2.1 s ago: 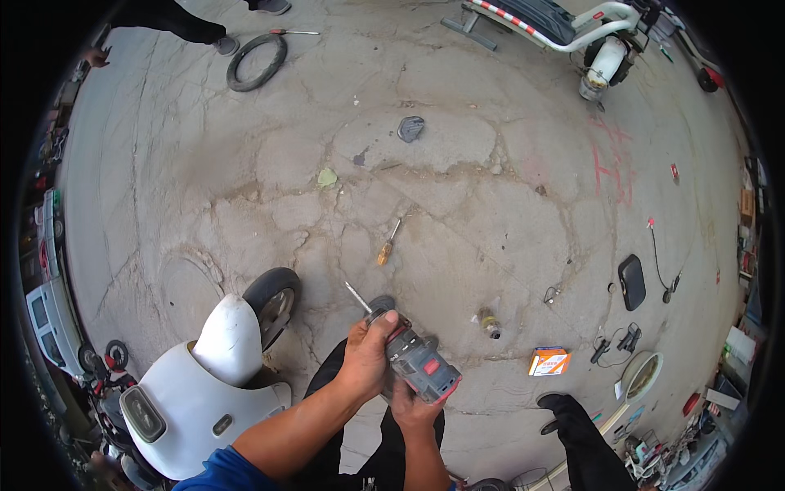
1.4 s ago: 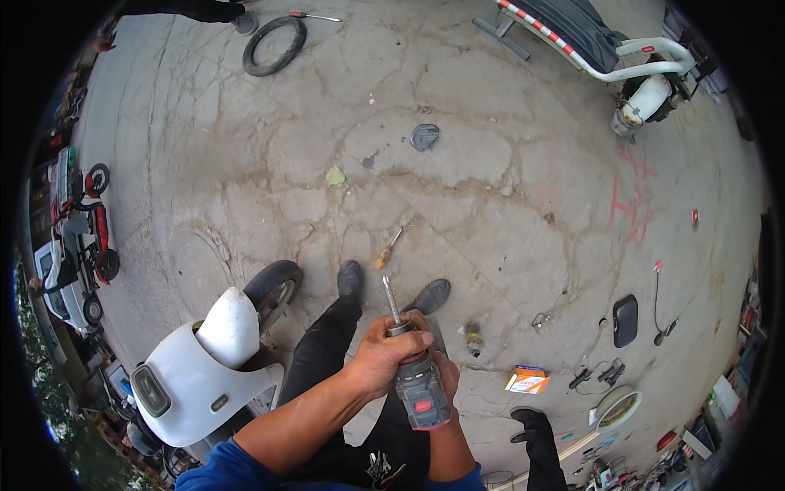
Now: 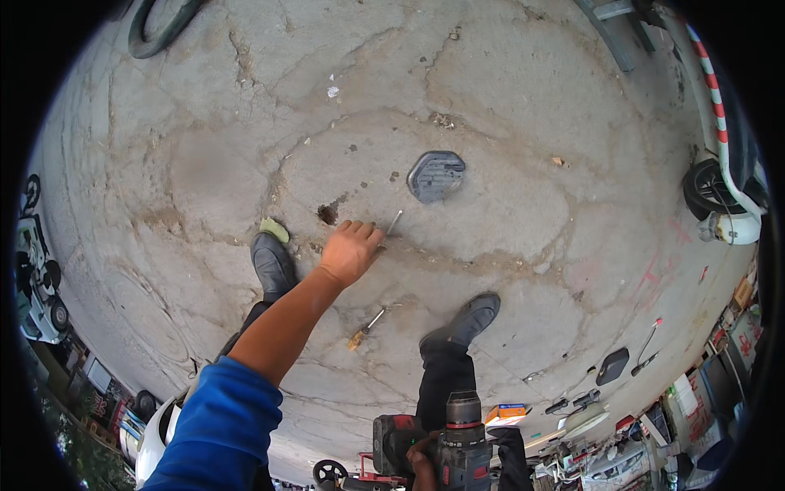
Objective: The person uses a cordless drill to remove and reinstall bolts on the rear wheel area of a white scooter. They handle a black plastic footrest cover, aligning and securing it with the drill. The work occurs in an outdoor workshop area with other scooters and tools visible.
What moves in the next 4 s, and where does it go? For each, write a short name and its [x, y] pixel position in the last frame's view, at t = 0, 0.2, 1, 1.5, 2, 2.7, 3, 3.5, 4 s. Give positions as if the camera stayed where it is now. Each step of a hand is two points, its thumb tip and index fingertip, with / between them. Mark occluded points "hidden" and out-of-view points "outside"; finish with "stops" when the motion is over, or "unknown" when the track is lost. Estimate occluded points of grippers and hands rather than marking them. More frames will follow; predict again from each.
right hand: [403, 455]/[415, 434] [421, 453]/[429, 437] unknown

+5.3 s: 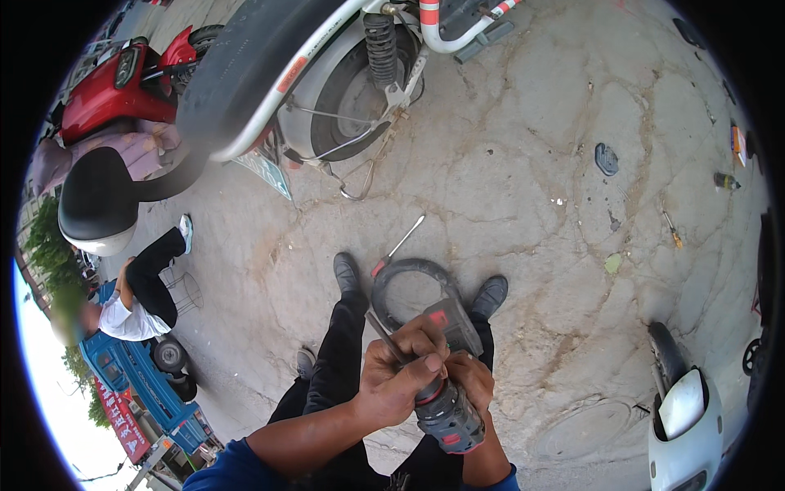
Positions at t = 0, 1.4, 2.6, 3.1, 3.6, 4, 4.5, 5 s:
grey and red cordless drill: [446, 414] [469, 228] [495, 208] [502, 238] [495, 227] [483, 214] [450, 165] [458, 148]
long dark hex bit: [383, 334] [442, 173] [468, 162] [462, 187] [441, 188] [439, 175] [409, 126] [410, 118]
short metal bolt: hidden hidden [423, 163] [424, 169] [433, 176] [429, 165] [397, 118] [393, 109]
left hand: [438, 364]/[435, 379] [462, 185]/[465, 192] [415, 162]/[427, 160] [418, 172]/[421, 165] [429, 181]/[431, 171] [423, 166]/[427, 161] [391, 121]/[400, 116] [388, 113]/[398, 106]
right hand: [429, 382]/[440, 368] [465, 236]/[474, 211] [481, 219]/[486, 210] [481, 239]/[484, 234] [479, 238]/[481, 227] [480, 225]/[479, 208] [439, 181]/[445, 178] [446, 165]/[450, 156]

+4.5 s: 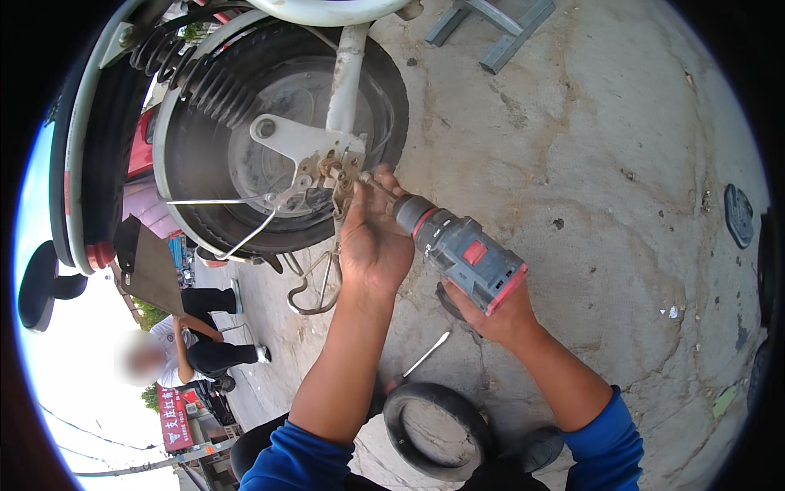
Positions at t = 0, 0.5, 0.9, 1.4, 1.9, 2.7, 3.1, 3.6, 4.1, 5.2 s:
grey and red cordless drill: [470, 258] [482, 223] [472, 241] [473, 238] [464, 241] [588, 342] [653, 395] [639, 399] [578, 386] [508, 322]
long dark hex bit: [384, 190] [385, 174] [381, 176] [383, 175] [380, 174] [531, 241] [650, 292] [631, 294] [503, 295] [430, 257]
short metal bolt: hidden hidden hidden hidden hidden hidden hidden [592, 207] [469, 271] [413, 242]
left hand: [354, 184]/[375, 172] [353, 172]/[373, 156] [348, 233]/[321, 211] [358, 226]/[339, 212] [358, 225]/[340, 210] [361, 263]/[334, 241] [600, 209]/[598, 192] [604, 209]/[604, 206] [440, 268]/[470, 264] [390, 240]/[414, 231]
right hand: [446, 289]/[458, 283] [457, 260]/[467, 241] [456, 274]/[460, 242] [459, 267]/[464, 244] [458, 260]/[467, 234] [560, 360]/[571, 335] [622, 402]/[632, 396] [616, 405]/[625, 406] [549, 403]/[550, 376] [474, 342]/[475, 333]

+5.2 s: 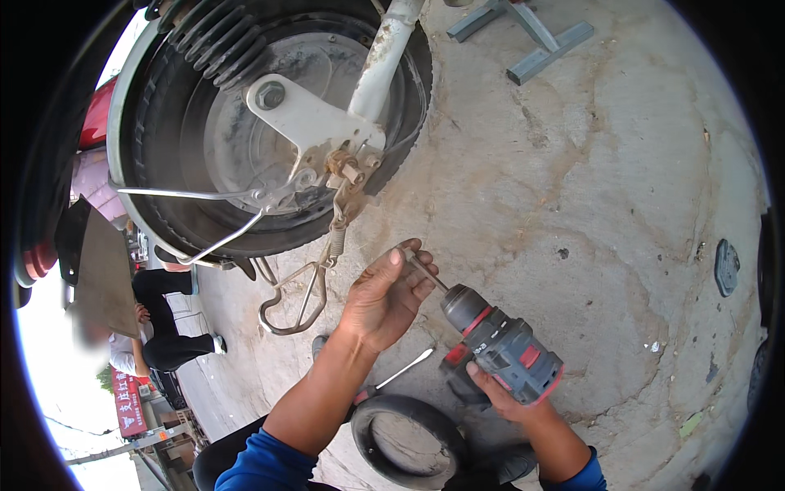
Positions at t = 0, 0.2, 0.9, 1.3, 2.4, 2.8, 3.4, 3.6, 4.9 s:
grey and red cordless drill: [508, 351] [496, 340] [464, 316] [466, 311] [461, 298] [466, 295] [477, 385] [470, 389] [463, 407]
long dark hex bit: [429, 275] [409, 249] [382, 214] [381, 209] [379, 206] [380, 204] [471, 322] [469, 333] [456, 359]
short metal bolt: [406, 253] [382, 225] [360, 192] [361, 188] [360, 187] [360, 184] hidden hidden hidden
left hand: [394, 256]/[418, 246] [367, 230]/[393, 210] [371, 281]/[378, 258] [328, 270]/[325, 225] [330, 267]/[328, 226] [334, 267]/[331, 227] [302, 187]/[312, 168] [306, 181]/[316, 165] [337, 170]/[346, 160]
right hand: [471, 370]/[472, 361] [473, 347]/[475, 323] [461, 324]/[468, 276] [445, 338]/[456, 295] [457, 316]/[467, 272] [485, 285]/[482, 247] [480, 400]/[509, 384] [486, 395]/[501, 390] [395, 331]/[400, 266]

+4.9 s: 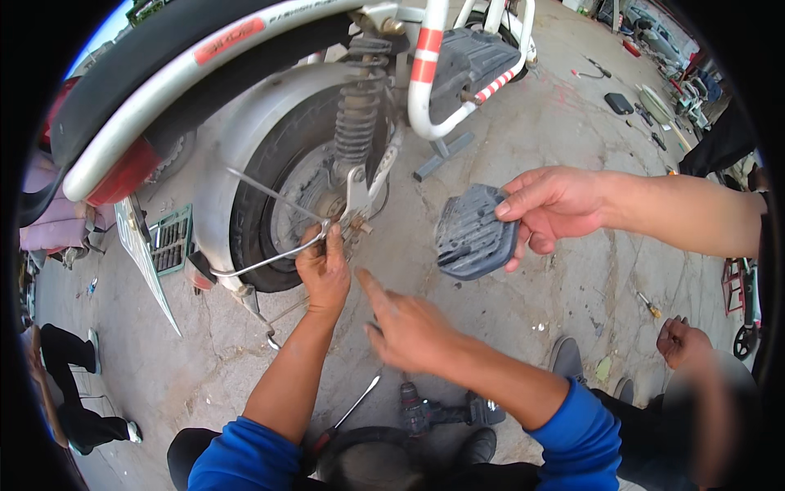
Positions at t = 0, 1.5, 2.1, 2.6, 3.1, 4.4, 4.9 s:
grey and red cordless drill: [421, 414] [421, 414] [421, 414] [421, 414] [419, 414] outside [176, 472]
short metal bolt: hidden [552, 267] [560, 266] [501, 304] [401, 357] hidden hidden
left hand: [336, 228]/[339, 223] [264, 244]/[280, 245] [263, 246]/[273, 249] [443, 330]/[437, 303] [401, 367]/[404, 357] outside/[111, 489] [58, 199]/[63, 196]
right hand: [382, 331]/[377, 289] [550, 271]/[552, 267] [561, 271]/[561, 269] [520, 305]/[514, 299] [447, 422]/[439, 400] outside [154, 480]/[161, 489]

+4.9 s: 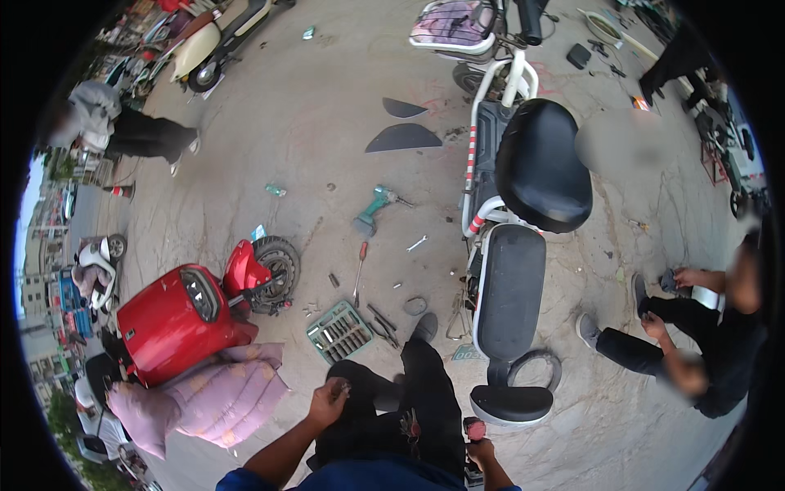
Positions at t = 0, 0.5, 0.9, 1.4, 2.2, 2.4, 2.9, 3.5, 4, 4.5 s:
grey and red cordless drill: [473, 431] [399, 389] [342, 306] [343, 264] [386, 250] [396, 264] [410, 259] [426, 265] stops
long dark hex bit: hidden hidden hidden [399, 242] [428, 243] [438, 255] [448, 262] [463, 270] stops
short metal bolt: hidden [314, 195] [345, 152] [413, 235] [438, 255] [444, 264] [455, 269] [472, 274] stops
left hand: [346, 390]/[346, 385] [314, 194]/[319, 194] [340, 154]/[349, 153] [413, 229]/[418, 233] [443, 255]/[441, 256] [446, 262]/[446, 265] [460, 264]/[463, 269] [466, 263]/[477, 268] [463, 256]/[470, 262] [469, 257]/[482, 262]
right hand: [465, 446]/[469, 448] [384, 397]/[391, 405] [327, 289]/[333, 298] [343, 238]/[347, 242] [386, 248]/[395, 258] [400, 245]/[404, 254] [418, 242]/[424, 244] [434, 247]/[435, 251] [429, 250]/[433, 261] [429, 242]/[432, 249]

